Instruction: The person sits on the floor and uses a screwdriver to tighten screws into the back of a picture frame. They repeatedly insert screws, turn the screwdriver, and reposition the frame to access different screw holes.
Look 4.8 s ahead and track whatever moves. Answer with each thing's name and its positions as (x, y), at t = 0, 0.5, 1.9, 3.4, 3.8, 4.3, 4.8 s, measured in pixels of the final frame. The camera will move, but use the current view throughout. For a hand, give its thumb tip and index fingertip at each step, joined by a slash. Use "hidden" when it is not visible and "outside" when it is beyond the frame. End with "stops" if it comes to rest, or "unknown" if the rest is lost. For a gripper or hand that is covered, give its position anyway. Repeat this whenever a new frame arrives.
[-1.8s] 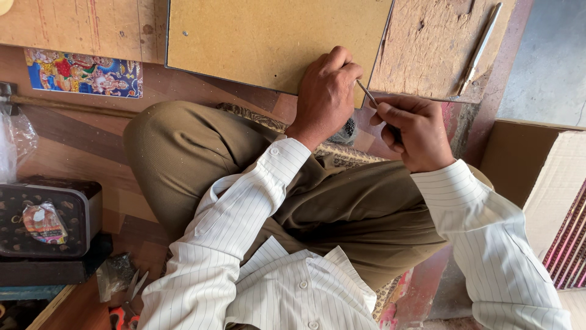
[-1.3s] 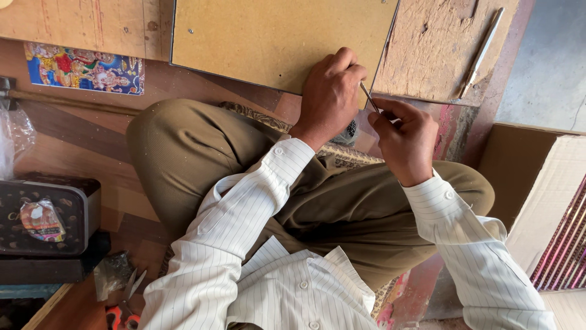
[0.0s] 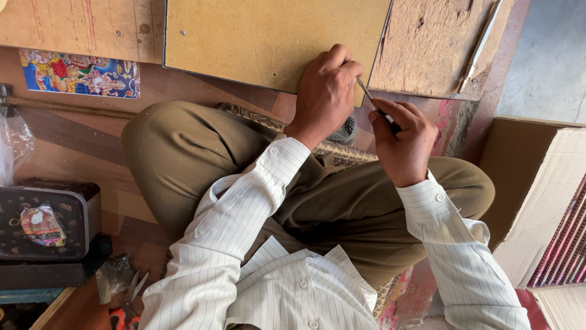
picture frame with brown hardboard back: (273, 39) (265, 40) (241, 58) (219, 75) (224, 63) (236, 68) (266, 56)
black-handled screwdriver: (378, 108) (368, 105) (346, 131) (334, 131) (328, 117) (355, 112) (379, 93)
left hand: (352, 74)/(355, 76) (344, 76)/(348, 79) (316, 107)/(317, 112) (303, 116)/(304, 118) (299, 105)/(304, 105) (311, 106)/(318, 99) (314, 74)/(296, 49)
right hand: (374, 114)/(378, 99) (365, 114)/(365, 105) (340, 136)/(341, 122) (337, 131)/(338, 124) (333, 128)/(325, 119) (356, 119)/(355, 111) (361, 97)/(362, 95)

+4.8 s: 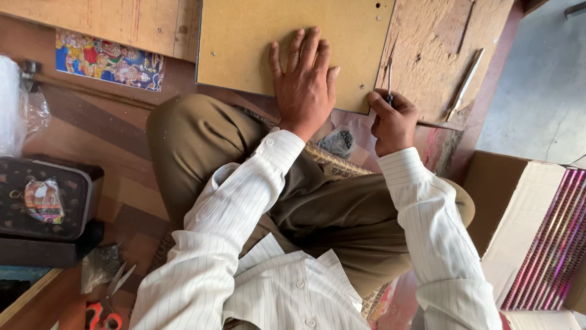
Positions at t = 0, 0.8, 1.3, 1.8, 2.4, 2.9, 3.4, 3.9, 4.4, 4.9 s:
picture frame with brown hardboard back: (293, 46) (350, 27) (347, 31) (343, 29) (343, 30) (341, 29) (342, 29) (350, 23) (375, 21) (381, 18)
black-handled screwdriver: (390, 92) (412, 85) (410, 89) (391, 81) (395, 78) (400, 81) (397, 80) (438, 73) (446, 83) (434, 92)
left hand: (335, 65)/(323, 40) (382, 74)/(382, 74) (382, 76)/(384, 78) (371, 72)/(372, 73) (370, 68)/(374, 71) (374, 70)/(374, 72) (375, 65)/(378, 68) (389, 60)/(395, 58) (408, 65)/(415, 57) (420, 53)/(426, 49)
right hand: (373, 94)/(373, 93) (393, 87)/(400, 89) (392, 88)/(395, 90) (386, 89)/(388, 81) (383, 85)/(384, 86) (386, 86)/(387, 83) (387, 82)/(391, 77) (424, 74)/(421, 75) (436, 80)/(436, 79) (424, 88)/(424, 89)

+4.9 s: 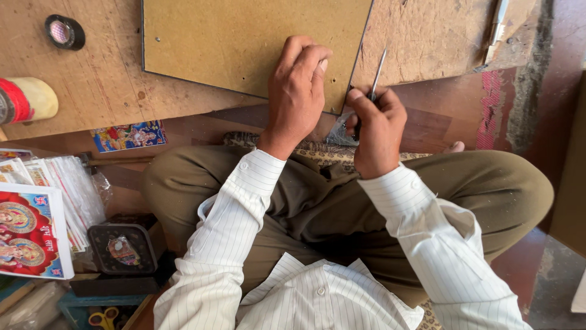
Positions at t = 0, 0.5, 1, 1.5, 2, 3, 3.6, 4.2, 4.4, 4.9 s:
picture frame with brown hardboard back: (252, 44) (265, 41) (276, 52) (240, 166) outside outside outside outside outside (289, 213)
black-handled screwdriver: (373, 91) (368, 98) (392, 119) (426, 194) (440, 248) outside outside outside outside (451, 242)
left hand: (321, 59)/(325, 53) (185, 18)/(160, 3) (160, 65)/(143, 53) outside outside outside outside outside outside (174, 292)/(140, 230)
right hand: (355, 92)/(360, 90) (347, 96)/(343, 100) (368, 117)/(363, 122) (402, 208)/(399, 201) outside outside outside outside outside (407, 247)/(407, 237)

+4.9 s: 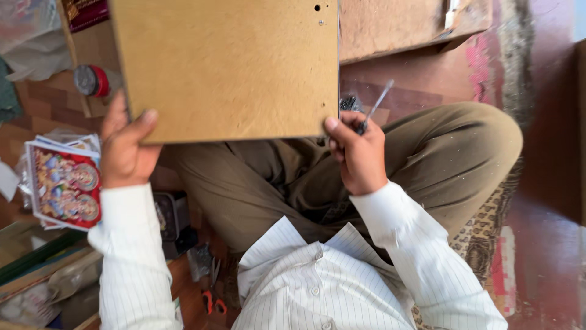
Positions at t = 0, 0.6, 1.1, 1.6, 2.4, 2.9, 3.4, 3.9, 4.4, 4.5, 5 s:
picture frame with brown hardboard back: (229, 69) (258, 25) (251, 16) (246, 17) (239, 21) stops
black-handled screwdriver: (368, 118) (369, 54) (330, 62) (320, 57) (313, 63) (312, 59) (309, 55) (317, 60) (315, 54) (319, 57) (322, 59)
left hand: (154, 115)/(140, 75) (204, 61)/(193, 43) (308, 38)/(310, 16) (303, 39)/(304, 17) (302, 39)/(305, 19) (303, 39)/(305, 18) (303, 40)/(310, 17) (303, 38)/(311, 15) (304, 36)/(311, 17) (304, 35)/(311, 18) (304, 31)/(311, 9)
right hand: (331, 121)/(335, 119) (337, 50)/(340, 56) (330, 65)/(330, 58) (317, 56)/(323, 42) (318, 62)/(321, 46) (311, 62)/(317, 49) (307, 53)/(315, 44) (321, 61)/(325, 46) (315, 53)/(320, 43) (322, 56)/(325, 44) (325, 58)/(327, 45)

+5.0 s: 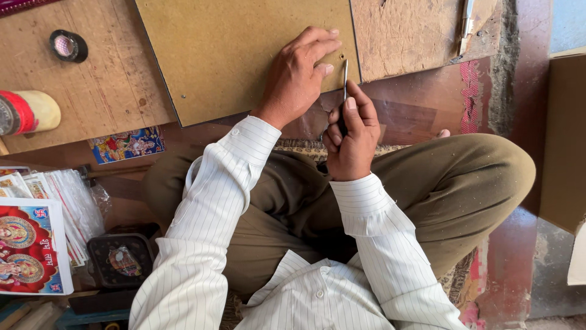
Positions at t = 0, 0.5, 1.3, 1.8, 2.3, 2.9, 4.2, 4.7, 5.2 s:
picture frame with brown hardboard back: (249, 53) (248, 50) (251, 53) (250, 50) (250, 55) (249, 51) (250, 34) (255, 5) (215, 27)
black-handled screwdriver: (345, 99) (338, 89) (342, 94) (337, 88) (341, 94) (337, 89) (393, 78) (377, 64) (451, 198)
left hand: (326, 68)/(337, 45) (328, 66)/(340, 50) (328, 67)/(341, 45) (329, 67)/(342, 52) (329, 66)/(342, 45) (330, 65)/(343, 48) (329, 64)/(338, 23) (182, 23)/(153, 8) outside
right hand: (351, 101)/(349, 82) (340, 91)/(342, 75) (349, 98)/(347, 79) (342, 91)/(343, 74) (349, 95)/(348, 75) (347, 92)/(344, 72) (390, 85)/(399, 70) (362, 63)/(363, 62) (417, 169)/(407, 153)

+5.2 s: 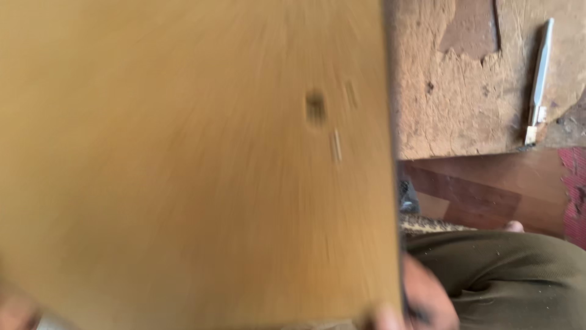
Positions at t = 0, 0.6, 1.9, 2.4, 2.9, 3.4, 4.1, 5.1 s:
picture frame with brown hardboard back: (201, 156) (92, 296) (227, 155) (314, 118) (303, 136) (303, 136) (299, 135) (296, 135)
black-handled screwdriver: (417, 313) (402, 300) (415, 206) (426, 168) (418, 215) (409, 216) (402, 181) (387, 184)
left hand: (63, 191)/(38, 149) outside (141, 197)/(120, 167) (255, 103)/(250, 91) (361, 218)/(364, 204) (365, 224)/(366, 216) (375, 132)/(369, 136) (375, 134)/(369, 136)
right hand: (387, 270)/(384, 251) (369, 326)/(358, 302) (386, 207)/(384, 203) (411, 166)/(408, 164) (435, 203)/(401, 187) (422, 205)/(388, 190) (402, 185)/(401, 172) (392, 188)/(392, 166)

